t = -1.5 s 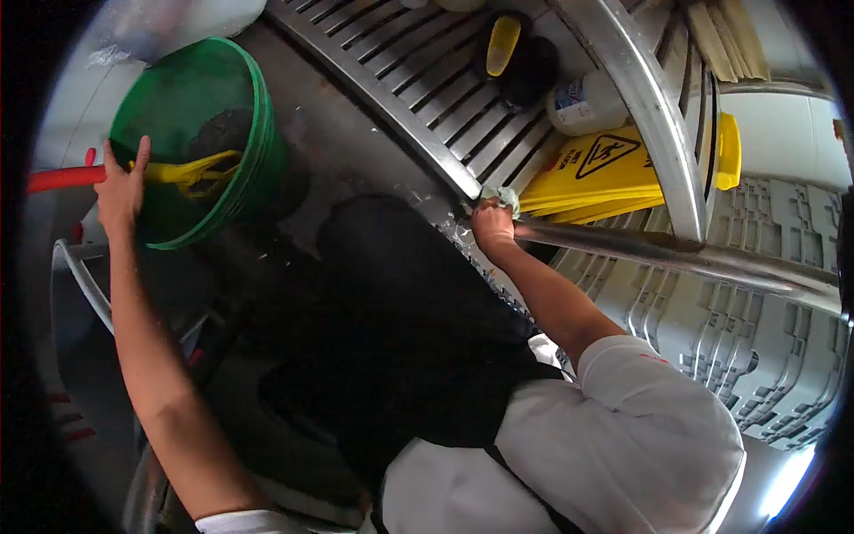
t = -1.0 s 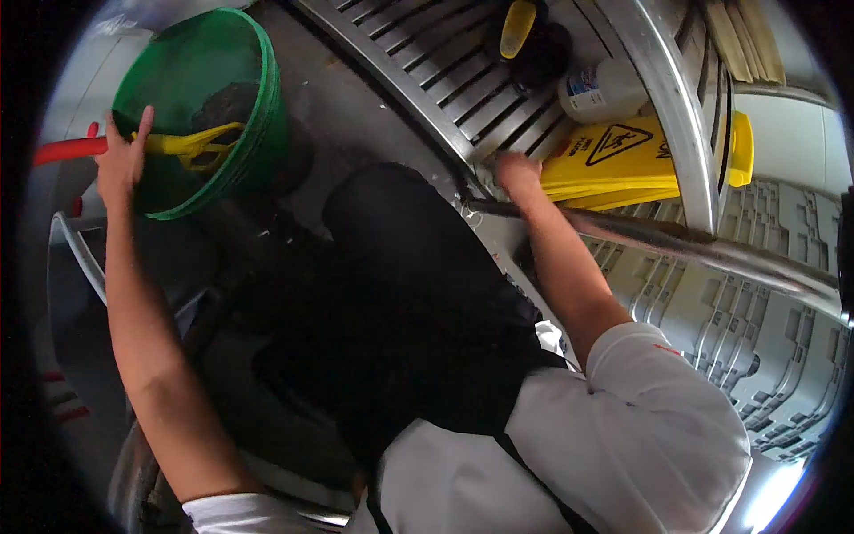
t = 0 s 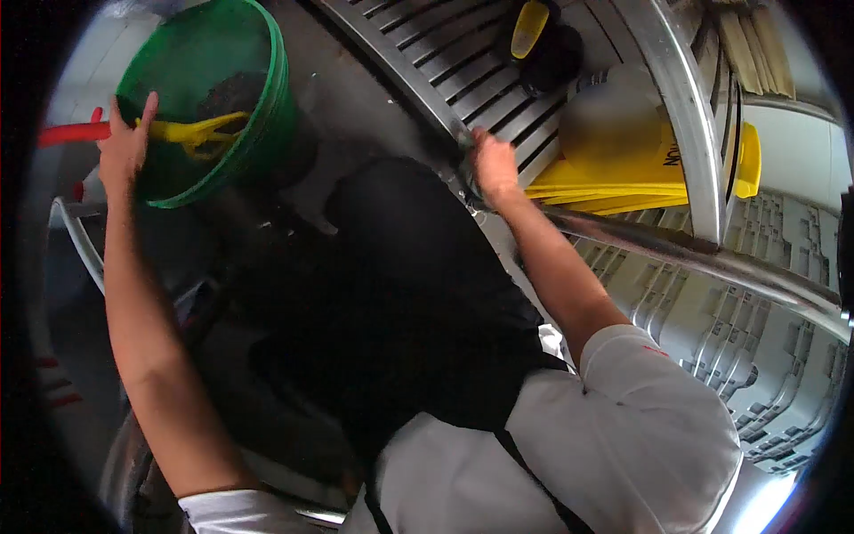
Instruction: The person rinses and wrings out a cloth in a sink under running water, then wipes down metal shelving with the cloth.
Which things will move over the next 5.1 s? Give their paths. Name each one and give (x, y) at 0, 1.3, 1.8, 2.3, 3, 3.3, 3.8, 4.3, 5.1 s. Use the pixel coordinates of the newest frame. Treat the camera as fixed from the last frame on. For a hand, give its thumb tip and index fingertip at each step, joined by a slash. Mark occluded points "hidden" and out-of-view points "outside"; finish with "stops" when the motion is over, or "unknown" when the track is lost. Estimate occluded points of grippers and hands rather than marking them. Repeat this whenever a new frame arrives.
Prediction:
pale green cleaning cloth: (470, 163) (456, 108) outside (468, 129) outside outside (398, 62) (421, 40) (476, 59)
right hand: (480, 150)/(477, 141) (436, 123)/(429, 98) (328, 9)/outside (470, 161)/(466, 132) outside outside (413, 80)/(397, 62) (414, 70)/(416, 58) (465, 75)/(475, 60)

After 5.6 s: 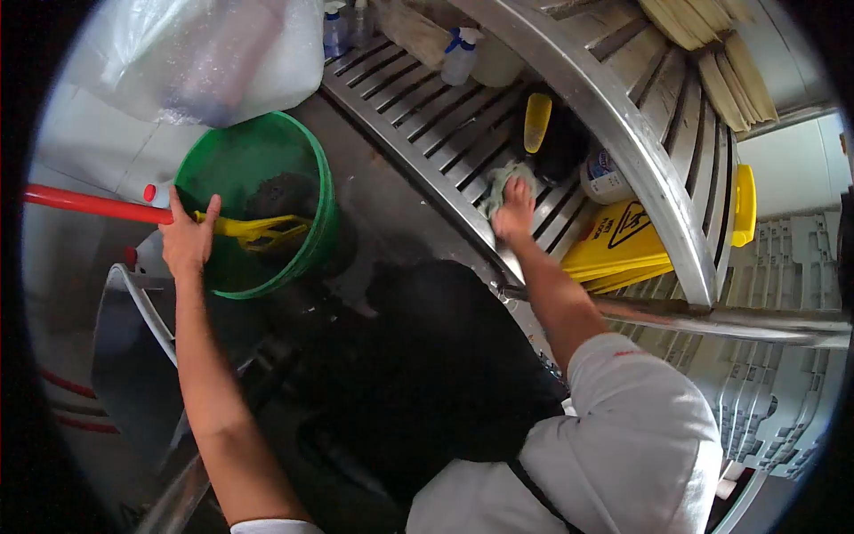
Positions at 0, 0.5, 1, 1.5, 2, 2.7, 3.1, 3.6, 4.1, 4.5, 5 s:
pale green cleaning cloth: (510, 184) (539, 199) (542, 211) (566, 228) (425, 182) outside outside outside outside outside outside
left hand: (216, 199)/(167, 185) (216, 200)/(169, 185) (215, 199)/(170, 184) (216, 197)/(171, 185) (208, 200)/(167, 186) (404, 358)/(324, 355) unknown
right hand: (495, 198)/(512, 179) (525, 198)/(553, 196) (528, 214)/(546, 205) (549, 239)/(561, 234) (470, 165)/(447, 170) (478, 5)/outside outside outside outside outside outside

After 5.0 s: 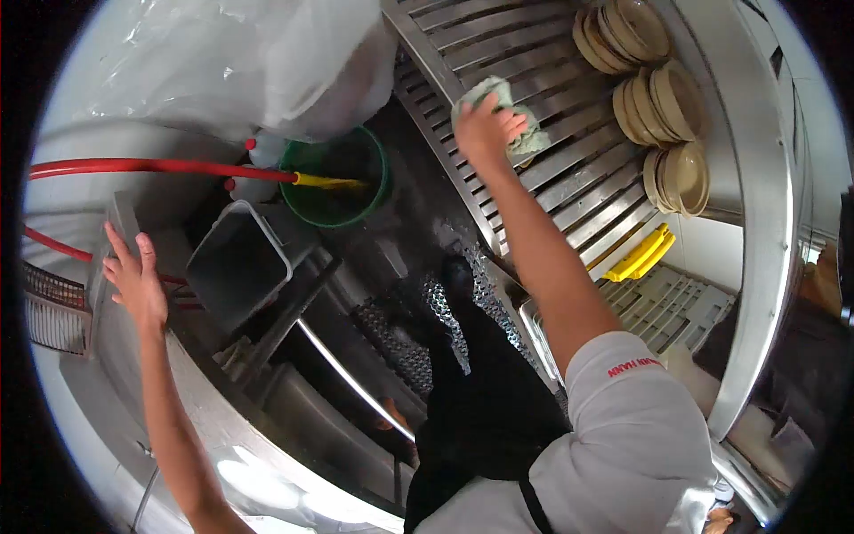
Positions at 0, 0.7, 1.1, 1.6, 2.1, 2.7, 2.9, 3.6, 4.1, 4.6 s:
pale green cleaning cloth: (500, 113) (538, 87) (546, 79) (536, 201) (487, 109) (620, 181) (560, 223) (557, 222) (592, 185) (509, 45)
right hand: (467, 104)/(496, 94) (520, 69)/(550, 62) (528, 66)/(553, 56) (525, 229)/(533, 204) (460, 120)/(457, 92) (602, 184)/(609, 172) (535, 234)/(557, 218) (532, 233)/(560, 217) (578, 186)/(591, 175) (477, 42)/(479, 34)

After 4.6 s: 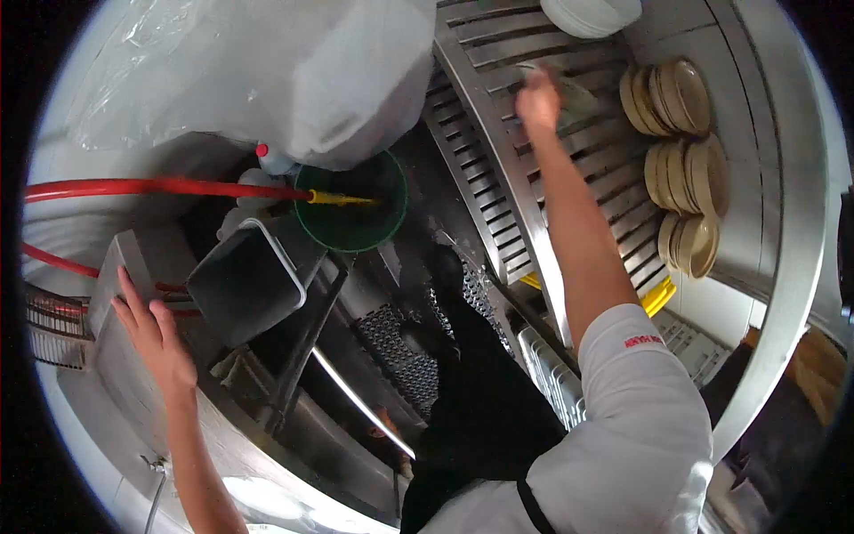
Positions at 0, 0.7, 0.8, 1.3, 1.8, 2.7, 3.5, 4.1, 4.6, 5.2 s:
pale green cleaning cloth: (558, 93) (469, 5) outside outside (493, 110) (531, 48) (546, 32) (479, 45) (503, 62) (503, 66)
right hand: (525, 84)/(527, 74) (468, 16)/(468, 6) outside outside (485, 139)/(476, 108) (536, 42)/(541, 32) (531, 42)/(533, 35) (480, 60)/(481, 55) (494, 75)/(495, 74) (490, 80)/(500, 60)

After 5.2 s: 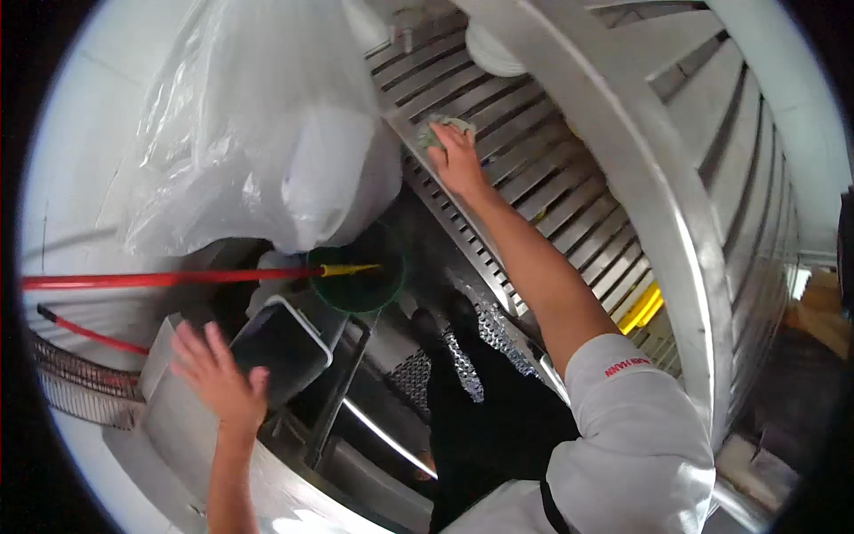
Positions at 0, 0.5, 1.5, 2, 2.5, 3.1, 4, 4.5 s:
pale green cleaning cloth: (444, 132) (442, 126) (438, 104) (415, 115) (466, 176) (406, 141) (453, 215) (470, 299)
left hand: (264, 361)/(207, 323) (459, 145)/(450, 121) (448, 114)/(444, 96) (419, 129)/(413, 111) (464, 197)/(466, 178) (426, 167)/(403, 151) (478, 233)/(469, 220) (482, 312)/(470, 296)
right hand: (437, 148)/(441, 128) (476, 214)/(493, 183) (477, 214)/(493, 183) (476, 213)/(491, 182) (480, 217)/(493, 182) (480, 209)/(490, 181) (491, 205)/(490, 183) (534, 332)/(541, 314)

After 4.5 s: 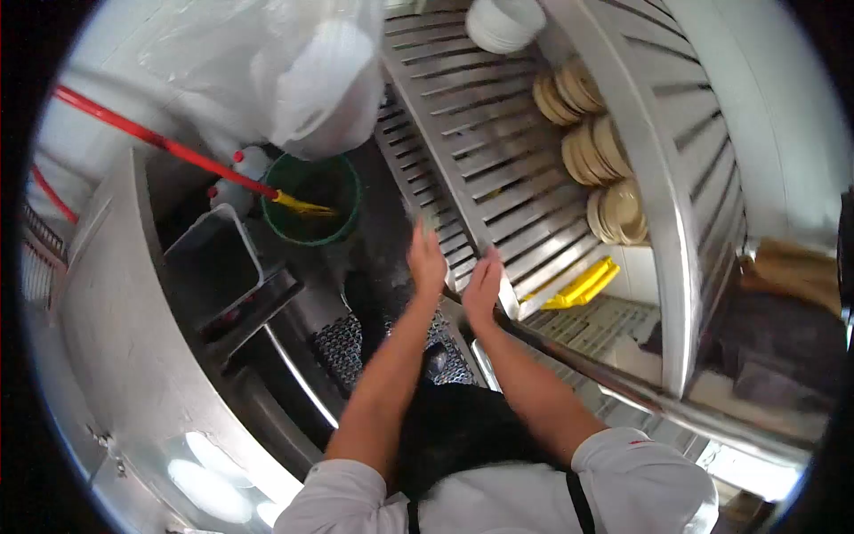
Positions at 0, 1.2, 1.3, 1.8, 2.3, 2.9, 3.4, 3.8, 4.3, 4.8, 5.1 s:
pale green cleaning cloth: (422, 219) (493, 246) (499, 234) (494, 166) (501, 178) (523, 293) (463, 281) (501, 255) (482, 235) (697, 211) (717, 365)
left hand: (432, 232)/(422, 217) (496, 273)/(513, 262) (483, 239)/(502, 230) (502, 193)/(510, 183) (500, 186)/(508, 177) (507, 310)/(529, 307) (459, 282)/(467, 272) (501, 282)/(513, 276) (482, 252)/(492, 236) (727, 198)/(702, 166) (703, 385)/(716, 366)
right hand: (481, 262)/(490, 248) (483, 352)/(475, 358) (485, 346)/(474, 352) (488, 342)/(476, 352) (495, 360)/(482, 363) (527, 401)/(516, 402) (533, 418)/(524, 417) (542, 432)/(531, 432) (557, 423)/(543, 421) (527, 416)/(516, 421) (532, 404)/(515, 409)

